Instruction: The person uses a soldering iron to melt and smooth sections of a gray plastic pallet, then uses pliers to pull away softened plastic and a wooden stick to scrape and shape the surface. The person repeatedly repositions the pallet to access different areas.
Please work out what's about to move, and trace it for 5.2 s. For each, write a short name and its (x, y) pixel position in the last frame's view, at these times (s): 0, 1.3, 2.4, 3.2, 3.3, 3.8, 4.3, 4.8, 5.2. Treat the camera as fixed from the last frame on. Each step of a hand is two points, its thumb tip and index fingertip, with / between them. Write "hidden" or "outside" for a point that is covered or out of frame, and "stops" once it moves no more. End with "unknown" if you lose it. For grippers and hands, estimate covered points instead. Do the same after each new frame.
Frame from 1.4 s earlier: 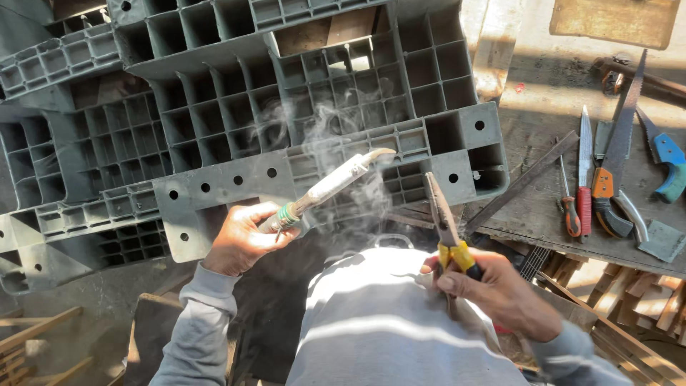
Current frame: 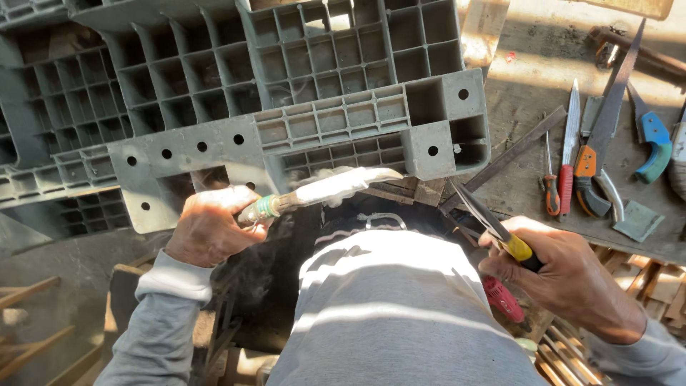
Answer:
soldering iron with green collar: (300, 197) (305, 196) (288, 188) (285, 189) (285, 189) (281, 189) (278, 189) (298, 215) (382, 158)
yellow-handled long-nose pliers: (502, 236) (473, 260) (468, 242) (467, 247) (468, 248) (465, 243) (470, 239) (506, 226) (647, 207)
left hand: (266, 218)/(259, 207) (278, 202)/(251, 189) (260, 202)/(237, 187) (258, 206)/(238, 188) (258, 205)/(237, 188) (252, 206)/(233, 190) (250, 208)/(232, 192) (290, 230)/(278, 223) (401, 213)/(397, 201)
right hand: (481, 267)/(479, 251) (495, 293)/(479, 305) (493, 278)/(481, 283) (497, 279)/(481, 290) (497, 280)/(484, 294) (495, 271)/(485, 286) (502, 246)/(517, 279) (501, 251)/(493, 258) (623, 220)/(617, 227)

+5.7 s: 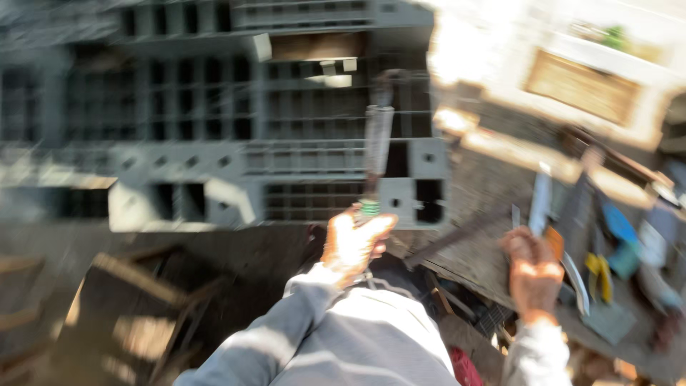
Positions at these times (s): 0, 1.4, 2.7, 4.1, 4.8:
soldering iron with green collar: (374, 172) (406, 112) (381, 87) (554, 233) (557, 218)
gray plastic pallet: (204, 102) (132, 127) (164, 93) (285, 116) (316, 109)
left hand: (390, 220)/(385, 222) (241, 223)/(235, 216) (155, 184)/(130, 195) (481, 166)/(476, 161) (472, 174)/(441, 171)
right hand: (510, 245)/(502, 242) (393, 137)/(399, 129) (372, 144)/(381, 140) (503, 269)/(521, 269) (513, 261)/(532, 258)

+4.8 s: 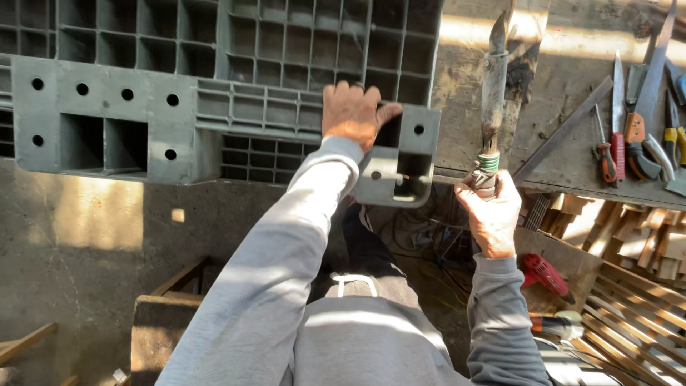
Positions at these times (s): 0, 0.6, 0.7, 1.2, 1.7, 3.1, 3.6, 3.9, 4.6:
soldering iron with green collar: (491, 131) (428, 73) (391, 54) outside hidden (304, 100) (278, 71) (282, 61) (295, 61)
gray plastic pallet: (198, 64) (171, 100) (160, 113) (272, 66) (248, 110) (154, 84) (153, 4) (158, 1) (178, 21)
left hand: (402, 104)/(370, 109) (339, 213)/(329, 205) (333, 220)/(323, 201) (270, 255)/(262, 244) (253, 292)/(290, 257) (160, 301)/(193, 286) (89, 230)/(115, 222) (63, 199)/(94, 188) (17, 149)/(68, 153)
right hand: (459, 184)/(476, 176) (424, 139)/(438, 123) (397, 114)/(413, 104) (431, 60)/(454, 40) (395, 51)/(407, 53) (300, 154)/(321, 151) (272, 123)/(296, 119) (275, 119)/(297, 120) (279, 122)/(300, 128)

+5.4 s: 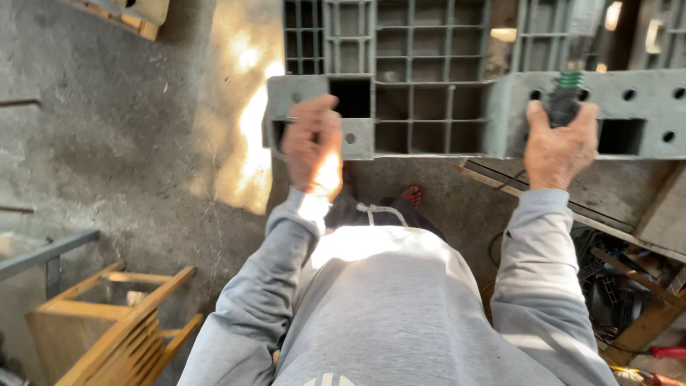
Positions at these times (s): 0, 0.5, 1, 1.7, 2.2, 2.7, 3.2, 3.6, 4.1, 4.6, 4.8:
soldering iron with green collar: (577, 56) (541, 22) (629, 108) outside outside outside outside outside (567, 195) (587, 175) (595, 190)
gray plastic pallet: (493, 64) (451, 52) (517, 46) (487, 24) (507, 24) (526, 21) (467, 48) (513, 64) (533, 69) (546, 58) (543, 59)
left hand: (335, 120)/(331, 104) (474, 93)/(459, 60) (477, 92)/(463, 56) (626, 119)/(641, 76) (635, 106)/(619, 97) (618, 107)/(614, 98) (619, 102)/(618, 98) (547, 155)/(538, 143) (442, 164)/(445, 153) (475, 15)/outside (526, 14)/(496, 20)
right hand: (535, 113)/(561, 117) (501, 74)/(525, 75) (571, 153)/(591, 159) outside outside outside outside (649, 211)/(664, 213) (537, 241)/(549, 231) (556, 220)/(556, 221) (556, 229)/(554, 230)

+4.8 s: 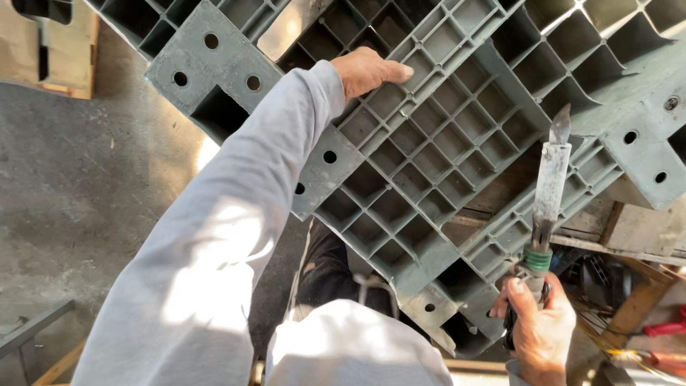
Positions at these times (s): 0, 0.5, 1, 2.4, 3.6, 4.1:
soldering iron with green collar: (542, 227) (506, 220) (442, 214) (433, 140) (442, 128) (444, 125)
gray plastic pallet: (450, 102) (442, 108) (417, 106) (441, 106) (457, 60) (468, 51)
left hand: (413, 73)/(394, 69) (406, 74)/(393, 82) (374, 75)/(340, 95) (325, 66)/(325, 52) (322, 93)/(310, 71) (323, 85)/(312, 65)
right hand: (514, 282)/(515, 276) (491, 280)/(489, 272) (445, 272)/(464, 247) (465, 181)/(466, 149) (478, 168)/(475, 130) (479, 172)/(477, 134)

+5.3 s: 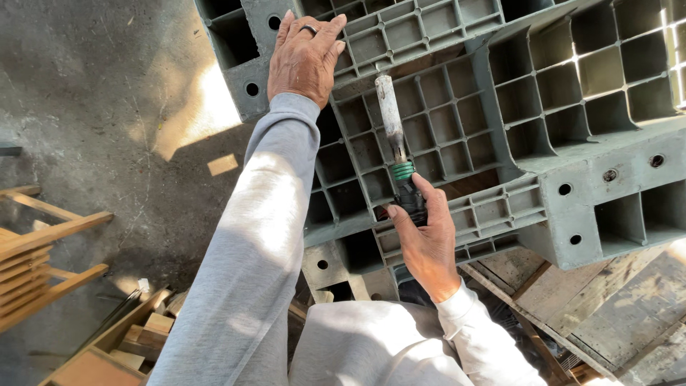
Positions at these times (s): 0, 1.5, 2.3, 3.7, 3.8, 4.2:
soldering iron with green collar: (399, 148) (420, 142) (406, 172) (392, 127) (392, 124) (386, 128)
gray plastic pallet: (461, 107) (461, 108) (459, 121) (441, 97) (440, 96) (434, 99)
right hand: (392, 210)/(410, 176) (435, 198)/(438, 171) (417, 220)/(408, 227) (432, 150)/(420, 187) (433, 152)/(424, 186) (426, 159)/(414, 182)

